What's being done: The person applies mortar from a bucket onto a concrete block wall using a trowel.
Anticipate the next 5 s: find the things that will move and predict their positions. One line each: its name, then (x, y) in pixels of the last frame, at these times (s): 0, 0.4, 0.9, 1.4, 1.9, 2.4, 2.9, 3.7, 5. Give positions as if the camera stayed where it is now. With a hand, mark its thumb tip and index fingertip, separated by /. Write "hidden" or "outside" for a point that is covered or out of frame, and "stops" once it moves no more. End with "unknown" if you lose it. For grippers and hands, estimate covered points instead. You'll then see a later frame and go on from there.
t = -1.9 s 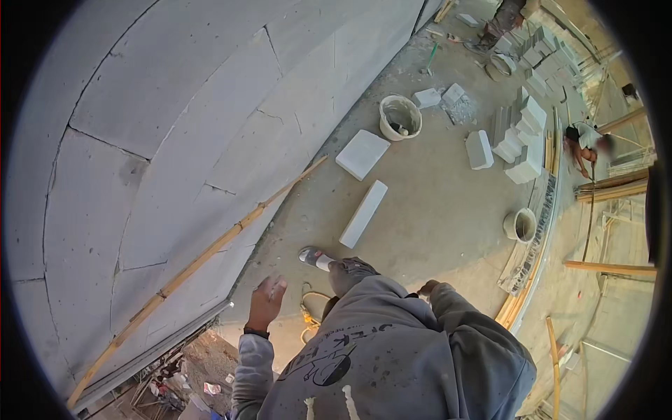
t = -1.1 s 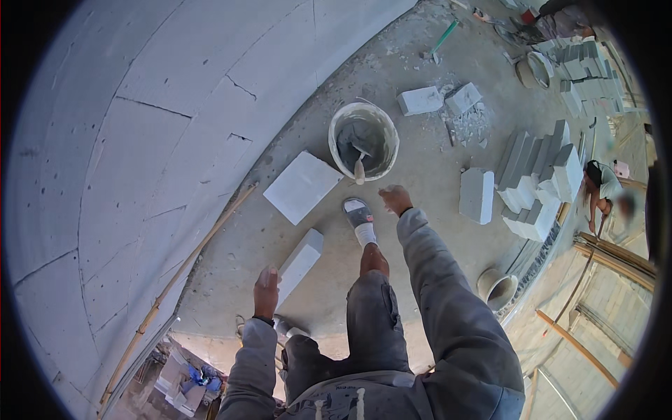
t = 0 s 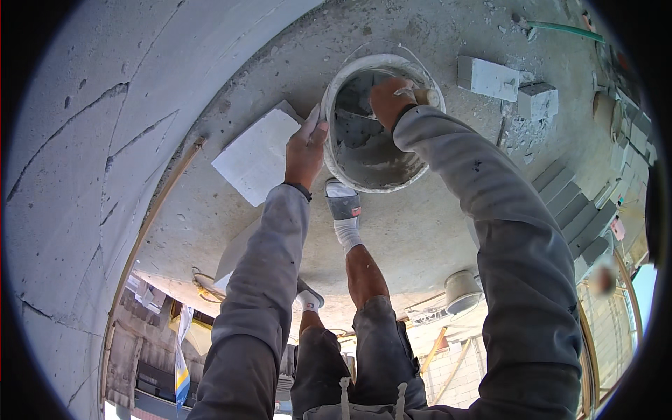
mortar trowel with wooden handle: (397, 94) (366, 139) (376, 163) (360, 253) hidden hidden hidden hidden hidden
left hand: (323, 127)/(317, 113) (323, 129)/(318, 115) (325, 129)/(324, 118) (235, 222)/(239, 209) (205, 368)/(204, 353) (191, 354)/(193, 346) outside/(110, 410) unknown
right hand: (382, 99)/(386, 95) (386, 117)/(384, 112) (421, 144)/(413, 139) (397, 279)/(402, 259) outside unknown

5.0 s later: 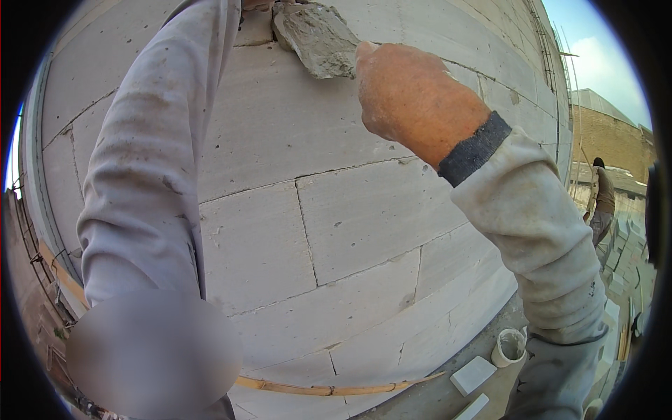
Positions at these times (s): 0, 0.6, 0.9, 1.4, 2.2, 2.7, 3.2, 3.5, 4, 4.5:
mortar trowel with wooden handle: (330, 55) (365, 99) (402, 88) (327, 21) (311, 37) (235, 91) (291, 19) (200, 66) (312, 17) (377, 17)
left hand: outside/(288, 2) outside outside/(265, 2) outside (146, 281)/(208, 247) (202, 310)/(249, 303) (186, 340)/(229, 342) (197, 347)/(243, 352) (224, 361)/(266, 365) (256, 357)/(294, 361)
right hand: (391, 96)/(382, 70) (425, 154)/(416, 126) (468, 146)/(464, 123) (380, 51)/(381, 38) (351, 88)/(363, 74) (297, 141)/(301, 119) (319, 59)/(335, 47) (250, 105)/(262, 87) (373, 47)/(377, 30) (420, 54)/(424, 41)

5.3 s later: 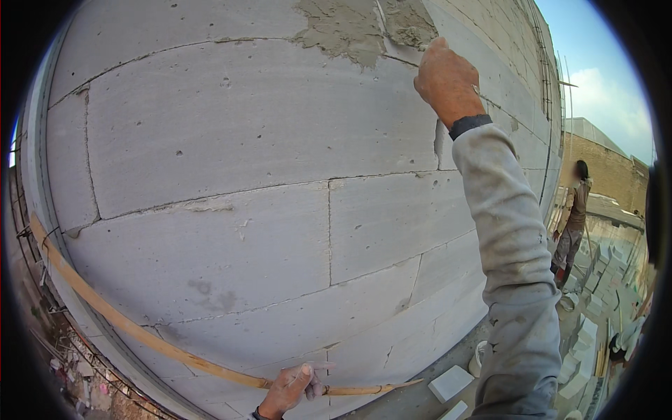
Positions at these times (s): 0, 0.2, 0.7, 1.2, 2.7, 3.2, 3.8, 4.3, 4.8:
mortar trowel with wooden handle: (413, 29) (432, 61) (274, 73) (379, 42) (391, 327) (432, 312) (426, 353) (430, 347) (436, 387)
left hand: (306, 365)/(328, 370) (308, 365)/(327, 371) (303, 377)/(323, 382) (296, 397)/(306, 416) outside (333, 417)/outside (391, 418)/outside outside outside
right hand: (429, 69)/(438, 56) (452, 97)/(461, 89) (342, 115)/(341, 102) (407, 93)/(415, 94) (382, 366)/(383, 364) (423, 350)/(418, 348) (425, 382)/(423, 383) (430, 377)/(428, 378) (435, 412)/(434, 415)

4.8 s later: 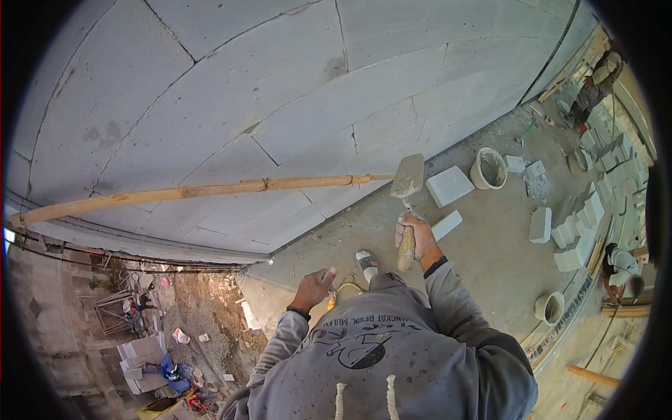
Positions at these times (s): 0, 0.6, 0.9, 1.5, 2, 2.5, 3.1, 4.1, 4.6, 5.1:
mortar trowel with wooden handle: (406, 184) (407, 232) (410, 231) (484, 256) (517, 242) (554, 202) (505, 188) (522, 210) (515, 181) (507, 192)
left hand: (335, 269)/(333, 282) (333, 304)/(333, 314) (334, 281)/(334, 291) (422, 273)/(408, 285) (455, 264)/(441, 272) (480, 207)/(472, 212) (479, 184)/(468, 187) (479, 164)/(474, 166) (489, 163)/(484, 164) (490, 162)/(483, 163)
right hand: (403, 219)/(403, 222) (409, 258)/(410, 260) (417, 251)/(417, 255) (482, 256)/(478, 256) (515, 255)/(512, 258) (552, 222)/(551, 221) (514, 201)/(515, 200) (534, 215)/(535, 215) (527, 181)/(531, 183) (519, 197)/(523, 201)

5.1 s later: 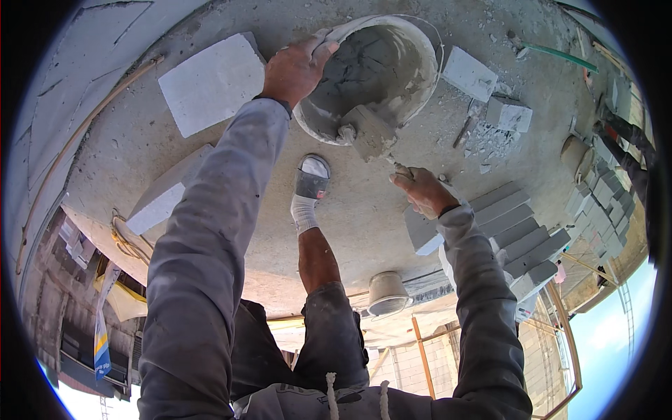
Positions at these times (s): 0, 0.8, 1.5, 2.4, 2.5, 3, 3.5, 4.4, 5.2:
mortar trowel with wooden handle: (375, 140) (340, 140) (348, 124) (345, 101) (360, 120) hidden hidden hidden hidden
white bucket of mortar: (364, 80) (379, 84) (367, 93) (331, 81) stops
left hand: (338, 49)/(324, 40) (341, 65)/(327, 53) (326, 81)/(322, 73) (246, 102)/(248, 106) (237, 118)/(237, 125) (157, 310)/(160, 273) (121, 292)/(122, 286) (80, 286)/(85, 281) (59, 272)/(65, 263)
right hand: (395, 179)/(404, 189) (340, 191)/(345, 198) (385, 141)/(389, 135) (355, 174)/(355, 160) (359, 196)/(361, 179) outside unknown

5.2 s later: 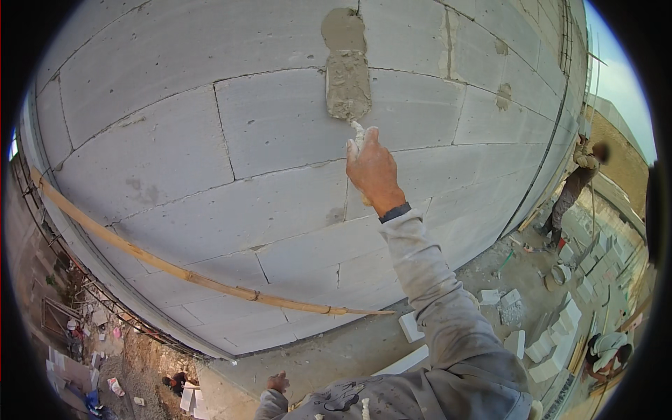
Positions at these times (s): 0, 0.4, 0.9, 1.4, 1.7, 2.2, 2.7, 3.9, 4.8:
mortar trowel with wooden handle: (349, 98) (360, 76) (299, 78) (363, 76) (356, 64) (324, 140) (349, 50) (360, 57) (391, 42)
left hand: (284, 373)/(286, 376) (283, 393)/(282, 391) (287, 400)/(279, 394) (287, 393)/(283, 391) (288, 401)/(279, 396) (288, 390)/(287, 390) (292, 399)/(287, 396) (294, 395)/(292, 392) (304, 388)/(300, 386)
right hand: (353, 145)/(370, 141) (362, 127)/(374, 132) (321, 130)/(333, 117) (377, 125)/(388, 126) (376, 105)/(385, 108) (367, 161)/(371, 152) (376, 84)/(382, 85) (379, 98)/(394, 94) (440, 61)/(443, 55)

